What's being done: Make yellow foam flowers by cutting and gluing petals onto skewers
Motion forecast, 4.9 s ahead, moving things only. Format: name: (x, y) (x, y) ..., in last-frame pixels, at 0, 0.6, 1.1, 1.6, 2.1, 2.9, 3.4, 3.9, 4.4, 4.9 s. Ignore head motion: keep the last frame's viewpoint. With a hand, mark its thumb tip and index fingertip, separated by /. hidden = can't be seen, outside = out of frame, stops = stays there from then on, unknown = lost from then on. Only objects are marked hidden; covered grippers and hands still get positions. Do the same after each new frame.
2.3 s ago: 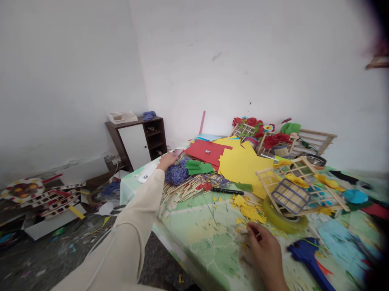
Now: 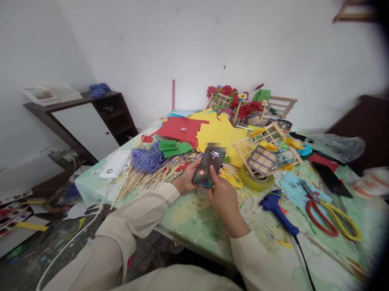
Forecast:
right hand: (214, 188)/(211, 168) (222, 188)/(221, 168) (222, 189)/(221, 169) (225, 187)/(225, 169) (224, 187)/(225, 168) (220, 189)/(218, 170) (221, 189)/(221, 167) (224, 187)/(228, 166) (224, 188)/(229, 167) (220, 192)/(214, 172)

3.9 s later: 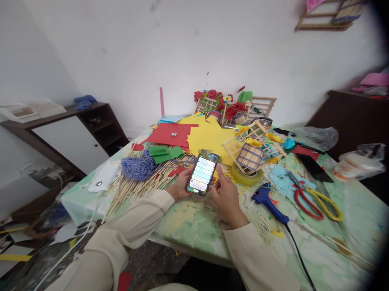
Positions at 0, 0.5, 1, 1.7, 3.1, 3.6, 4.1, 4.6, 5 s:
smartphone with pinkish case: (202, 174) (198, 169) (199, 171) (199, 170) (193, 164) (174, 157) (148, 142) (138, 157) (137, 162)
left hand: (194, 166)/(210, 170) (190, 162)/(206, 165) (193, 164)/(207, 166) (192, 163)/(207, 167) (184, 158)/(201, 159) (165, 152)/(181, 149) (153, 146)/(151, 139) (151, 154)/(142, 155) (215, 185)/(215, 187)
right hand: (215, 186)/(218, 165) (216, 186)/(219, 166) (212, 191)/(205, 172) (215, 187)/(212, 167) (217, 186)/(215, 169) (215, 186)/(213, 171) (215, 186)/(212, 173) (216, 182)/(218, 173) (211, 186)/(212, 175)

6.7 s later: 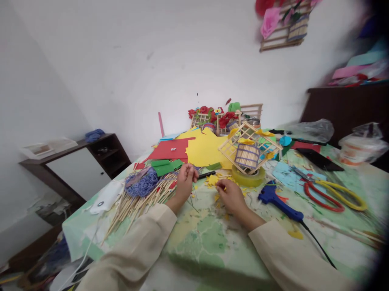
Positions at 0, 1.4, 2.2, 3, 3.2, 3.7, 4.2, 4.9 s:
thin green wire stem: (193, 183) (180, 193) (223, 211) (231, 191) (233, 191) stops
small yellow foam petal: (217, 185) (211, 188) (245, 178) (241, 189) stops
left hand: (193, 167)/(194, 170) (168, 161)/(169, 160) (231, 181)/(230, 182) (239, 189)/(243, 187) stops
right hand: (219, 187)/(216, 187) (214, 192)/(209, 190) (245, 178)/(247, 172) (241, 189)/(242, 183) (243, 188)/(244, 182) stops

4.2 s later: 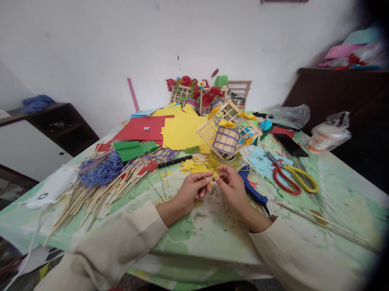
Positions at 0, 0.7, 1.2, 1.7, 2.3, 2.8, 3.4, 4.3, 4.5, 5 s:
blue hot glue gun: (251, 188) (251, 188) (251, 188) (242, 182) (256, 170) (232, 176) (227, 180) (224, 181) (233, 178) (266, 174)
thin green wire stem: (206, 178) (206, 178) (206, 177) (199, 171) (202, 171) (198, 167) stops
small yellow foam petal: (215, 175) (215, 175) (216, 174) (208, 169) (210, 169) (206, 164) (205, 169) (205, 165) stops
left hand: (212, 179)/(215, 173) (212, 179)/(215, 173) (212, 179)/(215, 175) (206, 172)/(208, 167) (206, 172)/(209, 168) (203, 167)/(205, 164) stops
right hand: (215, 176)/(217, 170) (217, 175)/(219, 169) (218, 175)/(219, 168) (249, 192)/(250, 189) (255, 180)/(246, 179) (229, 184)/(225, 190) (226, 190)/(223, 196) (223, 192)/(225, 199) (229, 187)/(229, 191) (264, 181)/(274, 182)

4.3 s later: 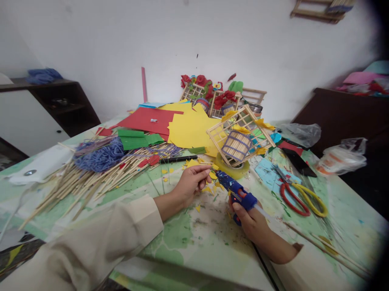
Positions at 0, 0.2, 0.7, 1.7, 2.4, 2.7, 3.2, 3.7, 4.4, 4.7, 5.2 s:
blue hot glue gun: (235, 190) (245, 187) (275, 189) (278, 200) stops
thin green wire stem: (206, 169) (205, 167) (204, 170) (213, 179) (216, 181) (216, 182) (215, 179) (215, 182) (219, 190) (220, 184) (221, 186)
small yellow foam petal: (214, 168) (214, 166) (213, 168) (219, 179) (222, 183) (222, 183) (220, 179) (221, 185) (226, 188) (226, 181) (227, 186)
left hand: (212, 171)/(213, 167) (211, 169)/(212, 165) (211, 170)/(213, 166) (218, 181)/(221, 178) (219, 183)/(223, 179) (218, 183)/(221, 186) (216, 180)/(217, 180) (216, 185)/(220, 186) (222, 192)/(225, 194) (224, 185)/(223, 186) (225, 189)/(222, 192)
right hand: (232, 201)/(231, 209) (238, 197)/(236, 201) (271, 196)/(282, 198) (221, 181)/(220, 181) (224, 182)/(221, 184) (222, 184)/(221, 189) (229, 182)/(226, 186) (217, 187)/(218, 179) (238, 176)/(232, 172) (227, 184)/(224, 167) (227, 187)/(221, 184)

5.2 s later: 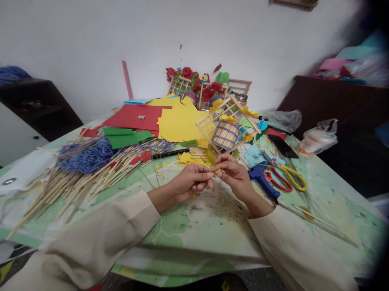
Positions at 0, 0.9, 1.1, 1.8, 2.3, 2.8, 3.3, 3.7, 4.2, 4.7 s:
thin green wire stem: (212, 172) (210, 170) (210, 171) (209, 173) (212, 172) (212, 171) (211, 172) (200, 175) (203, 178) (202, 182)
small yellow foam petal: (218, 171) (213, 170) (212, 171) (211, 172) (213, 170) (215, 170) (213, 168) (205, 164) stops
left hand: (216, 174)/(214, 178) (214, 170)/(211, 172) (213, 172)/(210, 174) (208, 174)/(209, 177) (215, 173)/(214, 179) (216, 175)/(216, 181) (215, 173)/(215, 178) (210, 168)/(208, 169) (208, 162)/(208, 165) (209, 164)/(205, 165)
right hand: (217, 172)/(212, 170) (213, 170)/(215, 170) (213, 170)/(215, 172) (210, 171)/(211, 173) (212, 171)/(215, 169) (217, 171)/(216, 171) (213, 169)/(213, 168) (202, 180)/(203, 178) (200, 184)/(204, 187) (200, 185)/(203, 187)

